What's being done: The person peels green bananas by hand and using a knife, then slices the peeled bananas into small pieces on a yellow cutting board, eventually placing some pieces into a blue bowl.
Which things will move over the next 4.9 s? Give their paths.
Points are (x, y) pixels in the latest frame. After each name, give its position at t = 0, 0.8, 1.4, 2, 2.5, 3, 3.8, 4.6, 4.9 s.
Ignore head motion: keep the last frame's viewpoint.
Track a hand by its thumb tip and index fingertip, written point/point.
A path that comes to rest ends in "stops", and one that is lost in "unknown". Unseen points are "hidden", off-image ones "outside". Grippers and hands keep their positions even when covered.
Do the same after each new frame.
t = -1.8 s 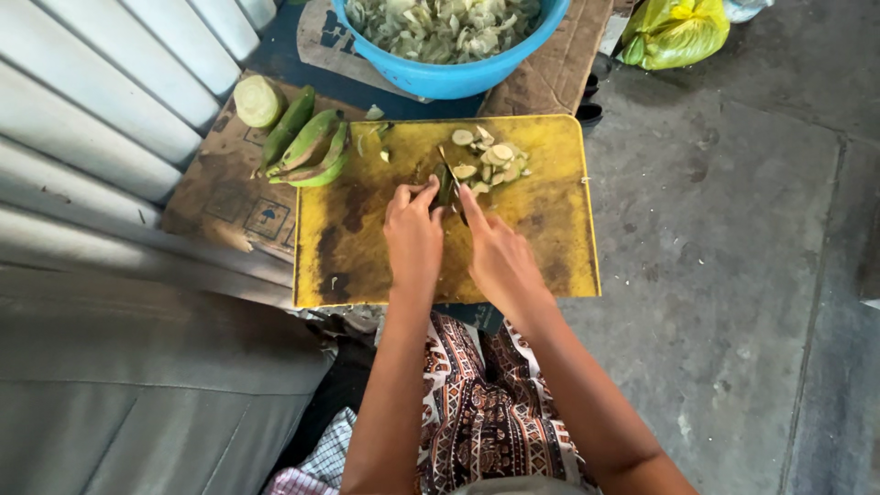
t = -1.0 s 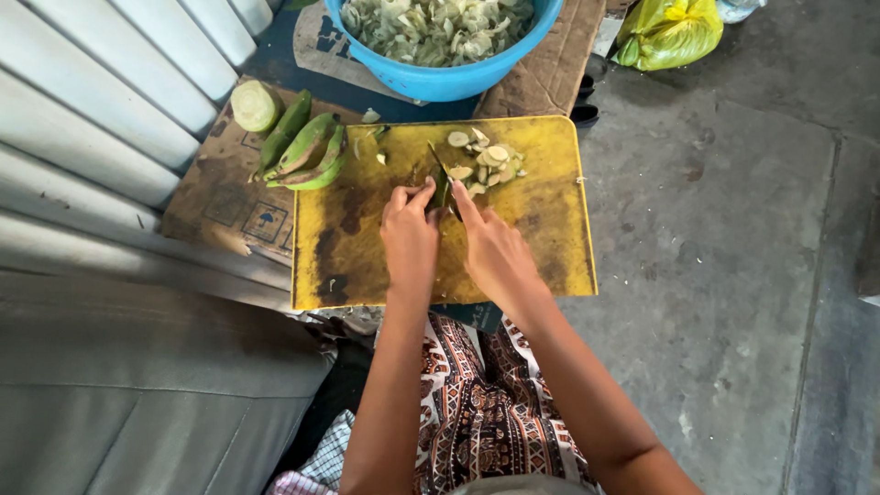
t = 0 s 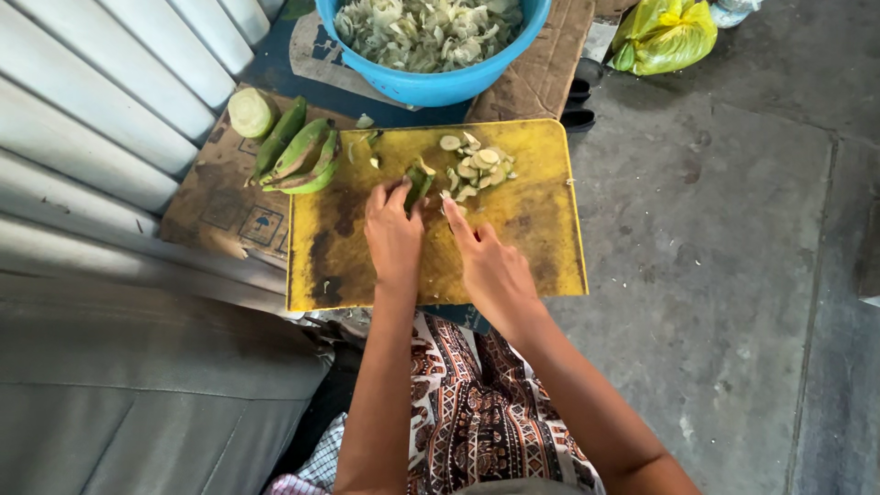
right hand: (484, 255)/(449, 197) (483, 246)/(450, 201) (494, 258)/(473, 207) (463, 239)/(439, 185) (461, 258)/(446, 210) (463, 242)/(450, 204) (463, 250)/(451, 203) (474, 247)/(454, 201) (474, 240)/(451, 188)

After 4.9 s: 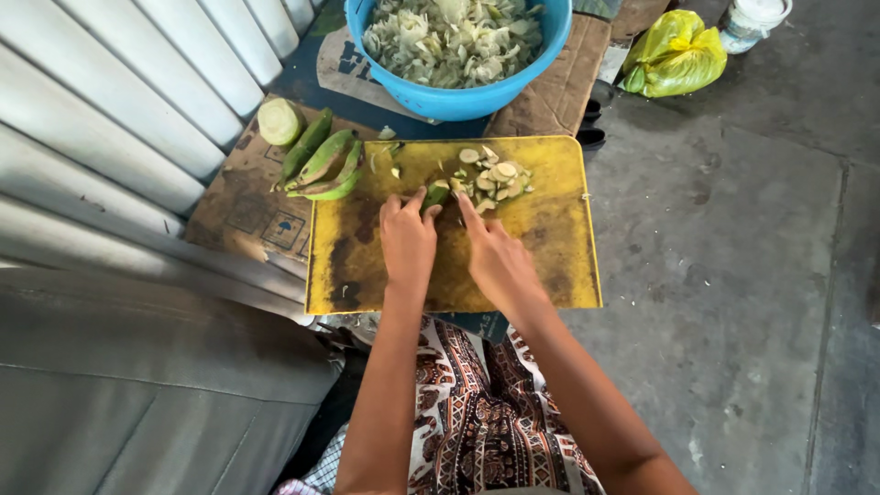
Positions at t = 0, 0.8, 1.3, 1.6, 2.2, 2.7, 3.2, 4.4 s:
small knife with red and black handle: (454, 193) (470, 201) (492, 219) (502, 204) (496, 220) (483, 226) (480, 227) (483, 236)
green banana piece: (435, 197) (444, 204) (435, 205) (441, 208) (447, 217) (448, 217) (448, 211) (446, 203)
left hand: (435, 207)/(422, 190) (434, 216)/(430, 198) (441, 214)/(423, 197) (437, 218)/(433, 196) (453, 225)/(433, 212) (444, 226)/(438, 204) (449, 220)/(438, 204) (446, 212)/(436, 193)
right hand: (488, 247)/(468, 197) (495, 246)/(481, 197) (521, 262)/(508, 217) (529, 246)/(518, 200) (514, 267)/(507, 221) (514, 282)/(495, 227) (504, 276)/(492, 230) (513, 279)/(497, 239)

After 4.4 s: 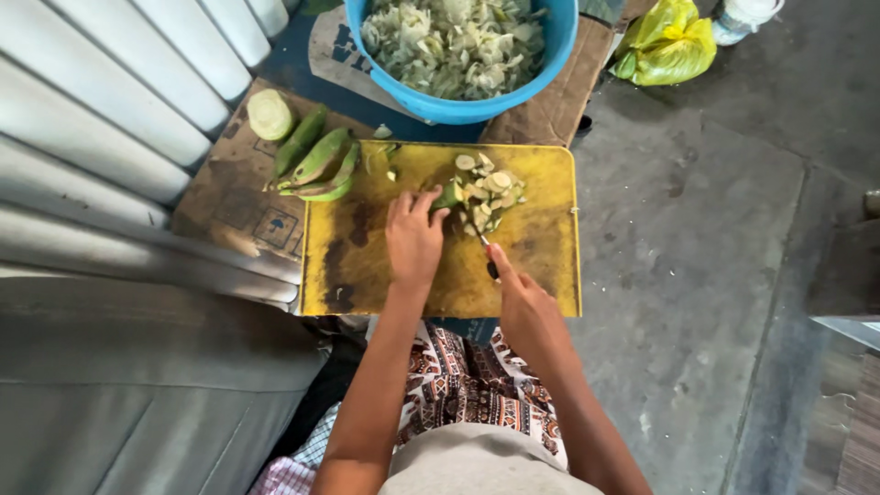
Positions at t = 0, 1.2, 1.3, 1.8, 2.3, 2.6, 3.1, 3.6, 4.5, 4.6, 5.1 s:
small knife with red and black handle: (483, 239) (494, 224) (501, 226) (481, 209) (499, 221) (496, 219) (477, 206) (484, 216) (498, 221) (495, 217) (481, 202)
left hand: (445, 207)/(435, 188) (454, 205)/(449, 191) (454, 204)/(448, 189) (453, 204)/(448, 186) (464, 209)/(444, 177) (461, 203)/(450, 189) stops
right hand: (510, 283)/(496, 242) (518, 268)/(506, 223) (526, 276)/(518, 232) (505, 267)/(492, 210) (524, 279)/(514, 224) (521, 279)/(508, 223) (495, 261)/(481, 210) (511, 277)/(494, 222) (522, 275)/(511, 223) (517, 276)/(508, 223) (505, 261)/(494, 203)

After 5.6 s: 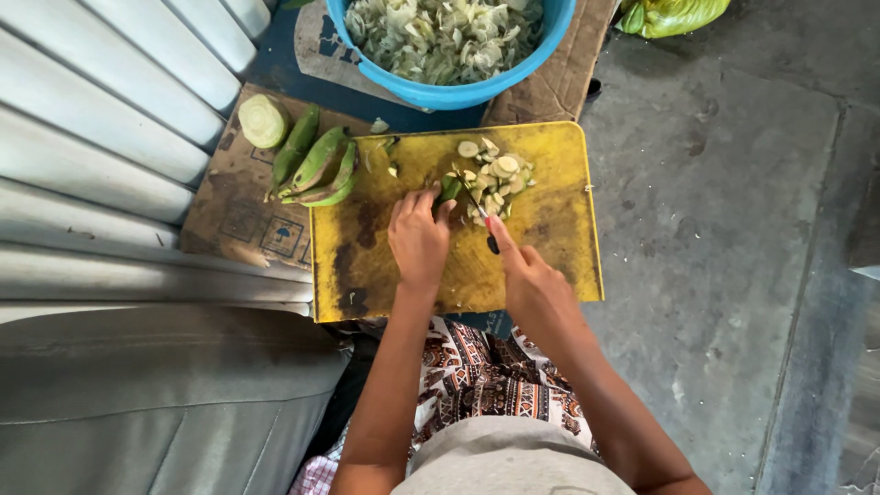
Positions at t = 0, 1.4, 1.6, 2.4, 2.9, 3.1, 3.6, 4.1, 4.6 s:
small knife with red and black handle: (483, 213) (472, 196) (479, 220) (483, 220) (477, 217) (484, 225) (479, 209) (466, 215) (469, 218)
green banana piece: (448, 191) (449, 188) (448, 189) (441, 191) (437, 188) (436, 185) (427, 195) (433, 189) (432, 188)
left hand: (451, 202)/(435, 187) (446, 199)/(436, 190) (448, 199)/(435, 191) (444, 200)/(430, 187) (437, 194)/(426, 180) (435, 194)/(426, 181) (430, 206)/(413, 196) (435, 200)/(423, 184) (437, 196)/(419, 184)
right hand: (514, 267)/(497, 219) (502, 248)/(485, 200) (509, 278)/(492, 221) (515, 273)/(497, 221) (509, 278)/(487, 216) (517, 279)/(498, 226) (512, 257)/(494, 210) (500, 273)/(477, 218) (498, 277)/(481, 223)

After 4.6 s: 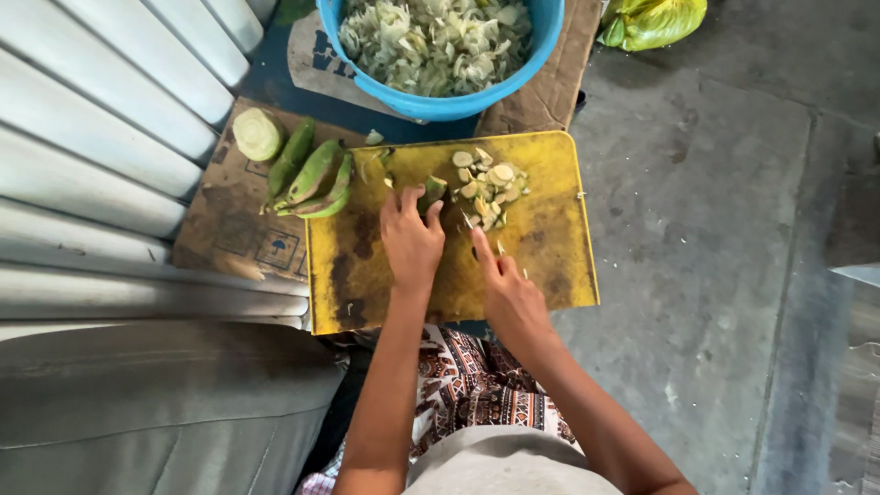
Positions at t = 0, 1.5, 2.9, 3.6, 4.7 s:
small knife with red and black handle: (469, 223) (452, 199) (471, 220) (476, 231) (476, 221)
right hand: (498, 280)/(481, 227) (472, 256)/(463, 202) (507, 277)/(485, 223) (512, 285)/(489, 231) (505, 271)/(489, 222)

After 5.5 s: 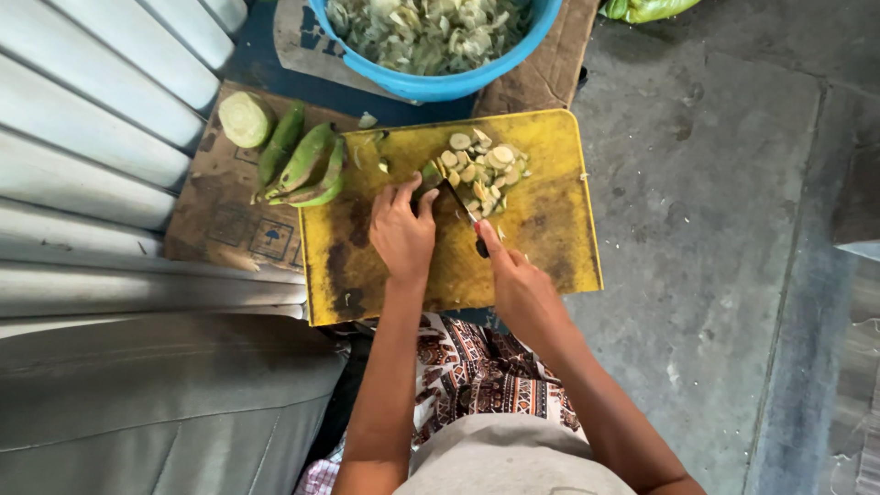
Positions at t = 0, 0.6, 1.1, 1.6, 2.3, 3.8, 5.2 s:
small knife with red and black handle: (472, 219) (450, 190) (471, 220) (451, 198) (476, 225) (458, 220) (460, 218)
right hand: (503, 268)/(484, 219) (484, 250)/(461, 192) (505, 272)/(485, 222) (485, 265)/(468, 201) (512, 277)/(488, 216) (490, 284)/(474, 227) (494, 282)/(475, 223)

